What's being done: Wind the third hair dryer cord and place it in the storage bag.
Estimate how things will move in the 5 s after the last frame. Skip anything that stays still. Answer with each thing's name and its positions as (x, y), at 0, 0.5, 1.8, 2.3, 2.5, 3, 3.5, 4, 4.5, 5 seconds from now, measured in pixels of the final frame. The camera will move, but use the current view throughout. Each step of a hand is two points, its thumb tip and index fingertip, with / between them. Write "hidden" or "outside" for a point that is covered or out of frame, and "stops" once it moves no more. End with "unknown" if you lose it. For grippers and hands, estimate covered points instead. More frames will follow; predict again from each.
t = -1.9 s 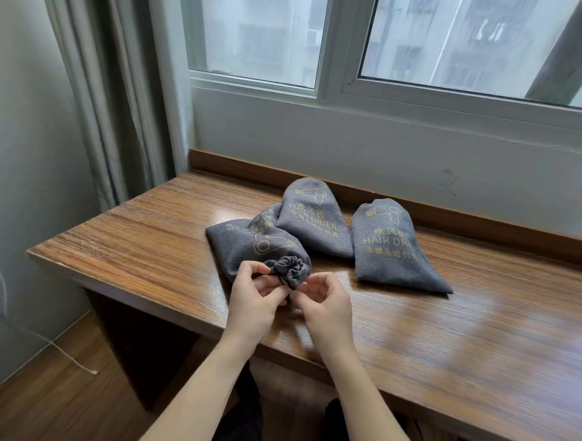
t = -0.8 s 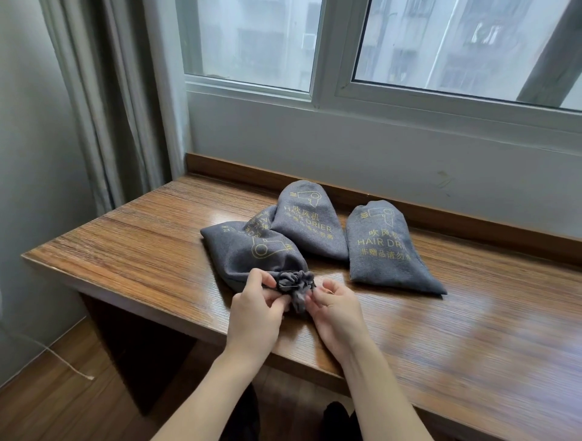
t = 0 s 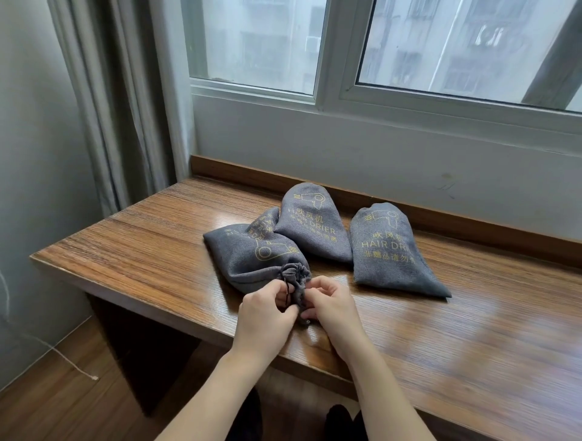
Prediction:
left hand: (298, 306)/(296, 298) (270, 279)/(277, 276) (302, 260)/(304, 259) (350, 280)/(360, 276) (320, 260)/(327, 251) (320, 268)/(315, 271) (314, 263)/(305, 261) (319, 268)/(319, 271) (322, 269)/(323, 274) (323, 273)/(328, 275)
right hand: (305, 295)/(301, 293) (318, 285)/(322, 279) (335, 269)/(329, 247) (321, 277)/(310, 285) (327, 269)/(313, 279) (324, 271)/(315, 273) (340, 268)/(334, 273) (342, 268)/(337, 271) (342, 267)/(342, 265) (317, 276)/(309, 277)

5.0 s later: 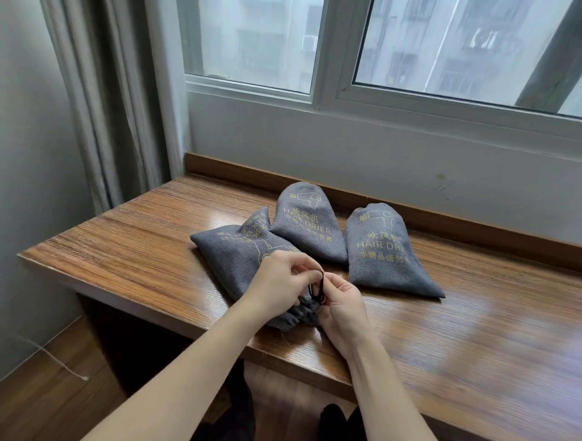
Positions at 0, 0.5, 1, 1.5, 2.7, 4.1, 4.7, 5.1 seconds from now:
gray drawstring hair dryer bag: (249, 258) (248, 260) (248, 260) (246, 259) (256, 261) (246, 282) (231, 304) (226, 289)
left hand: (319, 273)/(323, 275) (316, 271)/(318, 271) (307, 272)/(312, 272) (320, 267)/(318, 269) (333, 311)/(322, 303) (269, 276)/(264, 242) (262, 278)/(261, 238) (248, 255)/(230, 221)
right hand: (313, 276)/(305, 277) (309, 283)/(303, 281) (312, 283)/(319, 275) (322, 273)/(314, 275) (356, 271)/(343, 285) (276, 294)/(298, 265) (247, 274)/(289, 248) (226, 263)/(263, 242)

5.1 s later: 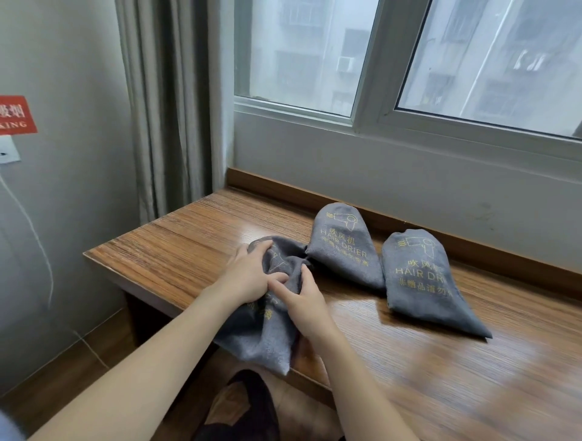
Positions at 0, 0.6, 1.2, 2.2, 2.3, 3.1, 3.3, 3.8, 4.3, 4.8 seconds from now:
gray drawstring hair dryer bag: (264, 305) (246, 263) (256, 224) (255, 211) (258, 210) (261, 213) (259, 212) (257, 213) (252, 209) (252, 209)
gray drawstring hair dryer bag: (345, 246) (345, 246) (345, 246) (345, 246) (345, 246) (304, 234) (304, 236) (304, 236) (308, 236) (309, 230)
left hand: (287, 273)/(270, 238) (267, 239)/(254, 206) (276, 206)/(265, 184) (256, 210)/(259, 191) (261, 208)/(265, 188) (272, 221)/(276, 194) (269, 221)/(274, 193) (269, 221)/(276, 195) (318, 226)/(329, 205) (329, 214)/(333, 205)
right hand: (267, 280)/(301, 261) (249, 247)/(276, 227) (265, 211)/(285, 204) (255, 216)/(284, 204) (268, 213)/(289, 198) (294, 217)/(317, 196) (287, 220)/(316, 201) (287, 222)/(317, 201) (339, 226)/(363, 211) (392, 252)/(410, 228)

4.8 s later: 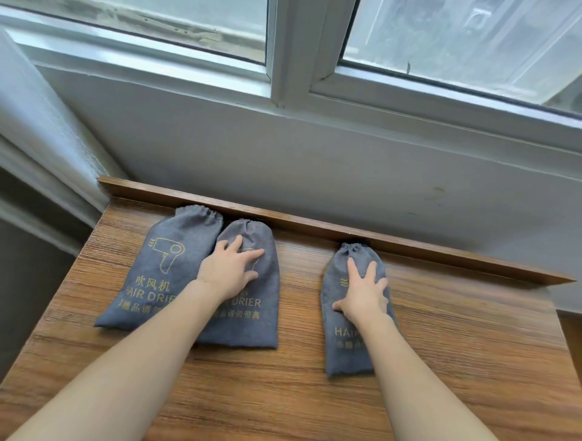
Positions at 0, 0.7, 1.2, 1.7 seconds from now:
gray drawstring hair dryer bag: (356, 309) (307, 302) stops
left hand: (259, 272)/(263, 244) (259, 274)/(262, 240) (254, 275)/(262, 244) (252, 285)/(262, 248)
right hand: (334, 301)/(354, 256) (288, 296)/(309, 246) (287, 299)/(306, 245) (286, 290)/(305, 247)

